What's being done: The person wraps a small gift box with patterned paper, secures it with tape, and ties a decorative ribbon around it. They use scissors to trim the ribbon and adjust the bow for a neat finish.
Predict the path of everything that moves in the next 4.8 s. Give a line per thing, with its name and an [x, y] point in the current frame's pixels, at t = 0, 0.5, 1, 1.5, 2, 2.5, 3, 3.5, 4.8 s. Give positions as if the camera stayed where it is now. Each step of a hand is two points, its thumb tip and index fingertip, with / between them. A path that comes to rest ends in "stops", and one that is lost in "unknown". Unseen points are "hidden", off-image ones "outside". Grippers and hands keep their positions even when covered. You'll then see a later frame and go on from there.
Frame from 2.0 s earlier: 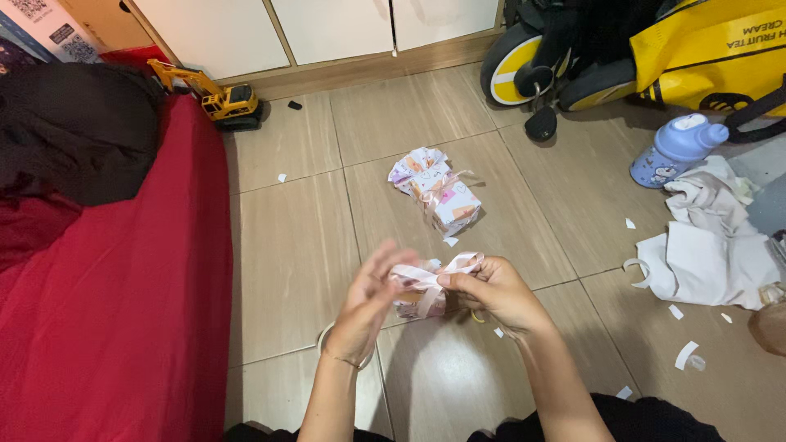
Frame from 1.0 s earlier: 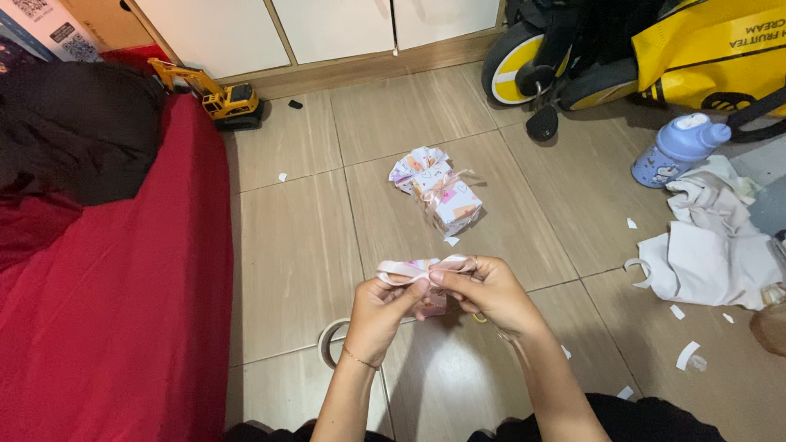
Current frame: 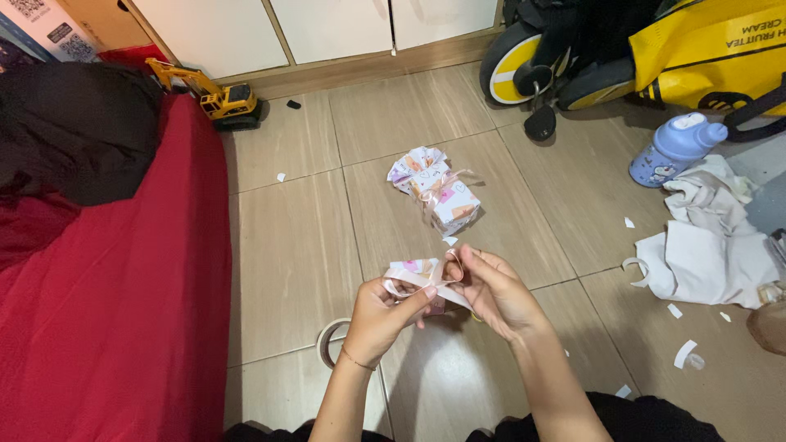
pale pink ribbon bow: [432, 281] [434, 285] [408, 275] [414, 282] [412, 269] [409, 284] [415, 282] [417, 280] [413, 288]
left hand: [429, 291]/[433, 287] [431, 294]/[435, 289] [407, 282]/[411, 279] [411, 293]/[414, 284] [403, 280]/[404, 272] [397, 286]/[372, 265] [413, 290]/[374, 265] [412, 289]/[377, 267] [409, 300]/[365, 276]
right hand: [465, 250]/[452, 263] [467, 249]/[459, 260] [443, 276]/[434, 262] [429, 292]/[422, 286] [427, 272]/[420, 271] [420, 285]/[427, 277] [420, 289]/[428, 280] [424, 285]/[443, 263] [423, 290]/[421, 280]

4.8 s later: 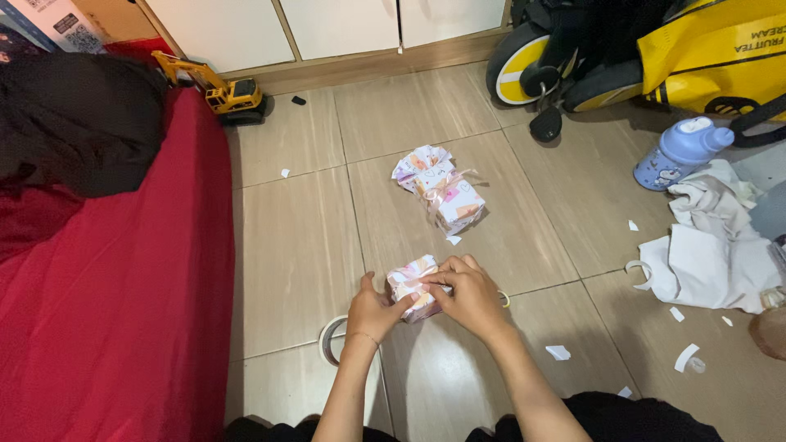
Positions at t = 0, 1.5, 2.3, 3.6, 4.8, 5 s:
left hand: [412, 299]/[368, 274] [424, 294]/[418, 281] [420, 295]/[417, 283] [419, 293]/[412, 279] [416, 291]/[421, 282] [418, 289]/[419, 283]
right hand: [427, 289]/[425, 280] [441, 274]/[438, 264] [438, 266]/[434, 260] [441, 281]/[439, 270] [434, 282]/[443, 260] [453, 281]/[455, 272]

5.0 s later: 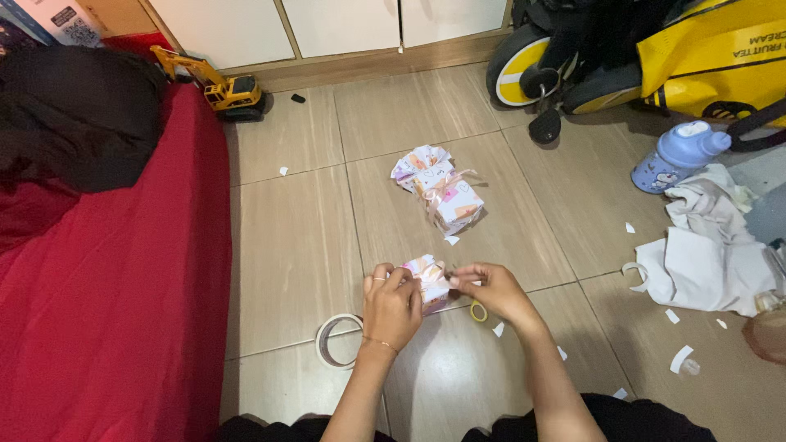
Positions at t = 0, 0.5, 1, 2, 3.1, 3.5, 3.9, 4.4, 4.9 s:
pale pink ribbon bow: [429, 280] [423, 286] [425, 286] [423, 284] [417, 285] [413, 286] [412, 288] [420, 283] [411, 293]
left hand: [418, 289]/[419, 284] [415, 288]/[404, 268] [417, 288]/[404, 276] [415, 288]/[407, 282] [415, 288]/[380, 264] [413, 288]/[383, 263] [389, 285]/[370, 271] [412, 296]/[415, 288] [407, 296]/[416, 284]
right hand: [453, 282]/[455, 273] [443, 314]/[449, 308] [437, 273]/[438, 275] [447, 271]/[450, 268] [430, 289]/[426, 283] [422, 296]/[422, 289] [428, 301]/[425, 287] [435, 297]/[424, 286] [420, 318]/[412, 302]

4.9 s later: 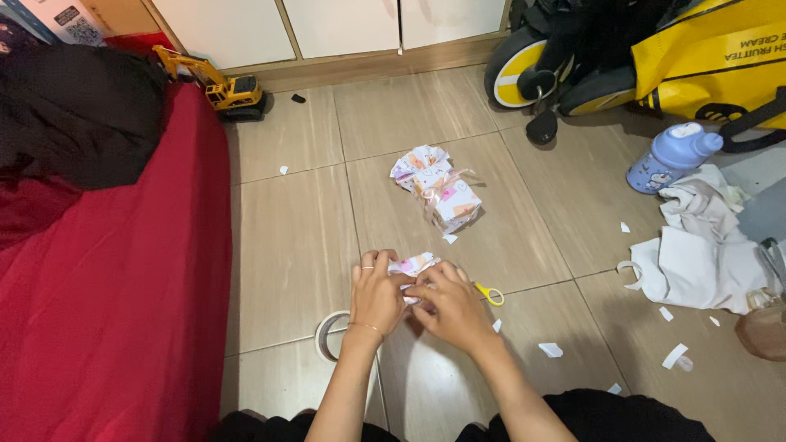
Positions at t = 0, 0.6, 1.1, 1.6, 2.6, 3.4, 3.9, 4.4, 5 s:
left hand: [406, 290]/[414, 279] [406, 293]/[411, 284] [416, 287]/[414, 280] [415, 286]/[412, 283] [415, 283]/[405, 278] [406, 278]/[396, 276] [411, 278]/[413, 275] [418, 286]/[410, 255] [420, 289]/[406, 254]
right hand: [418, 311]/[410, 296] [421, 276]/[415, 268] [418, 272]/[418, 263] [434, 297]/[434, 279] [427, 296]/[430, 282] [425, 284]/[419, 276] [421, 282]/[421, 276] [430, 286]/[426, 277] [428, 286]/[427, 281]

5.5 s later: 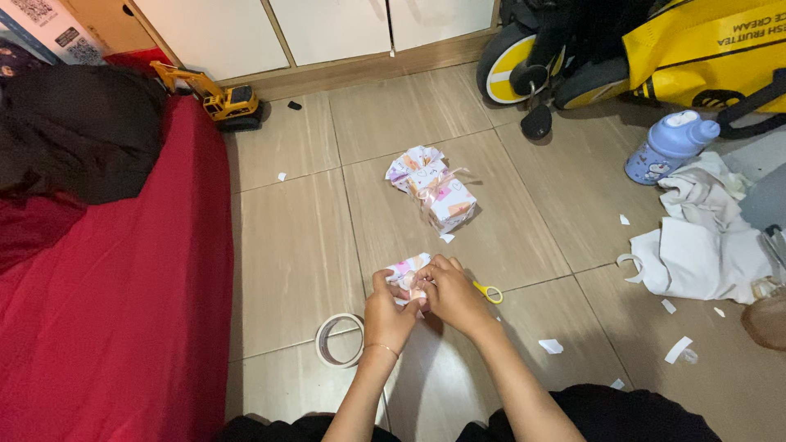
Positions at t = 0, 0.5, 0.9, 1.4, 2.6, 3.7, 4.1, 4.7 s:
pale pink ribbon bow: [411, 289] [415, 293] [415, 293] [413, 287] [411, 287] [421, 281] [420, 279] [416, 273]
left hand: [416, 301]/[393, 274] [418, 304]/[400, 295] [418, 302]/[406, 304] [416, 307]/[409, 280] [411, 293]/[409, 270] [408, 289]/[413, 283] stops
right hand: [423, 284]/[421, 280] [426, 285]/[422, 282] [424, 284]/[417, 281] [426, 286]/[415, 281] [421, 291]/[415, 281] [432, 290]/[434, 287] [433, 281]/[439, 277] [423, 264]/[427, 262]

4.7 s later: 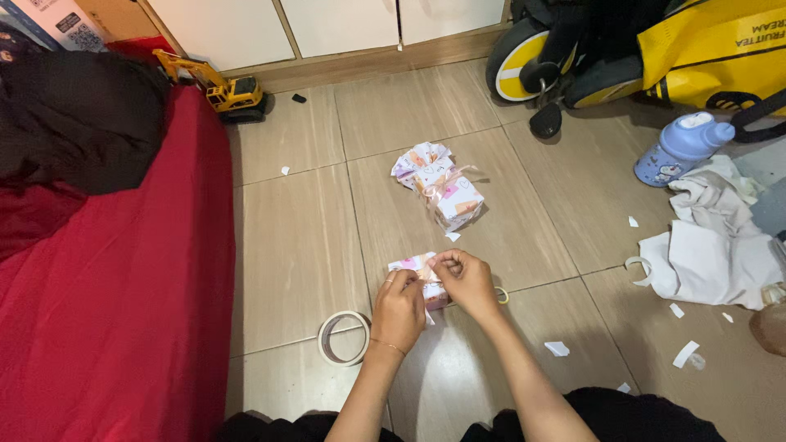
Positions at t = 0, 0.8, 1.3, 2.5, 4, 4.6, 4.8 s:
right hand: [432, 263]/[436, 262] [435, 266]/[439, 262] [441, 298]/[447, 278] [435, 269]/[443, 263] [431, 310]/[424, 276] [425, 316]/[422, 272] [428, 307]/[426, 272]

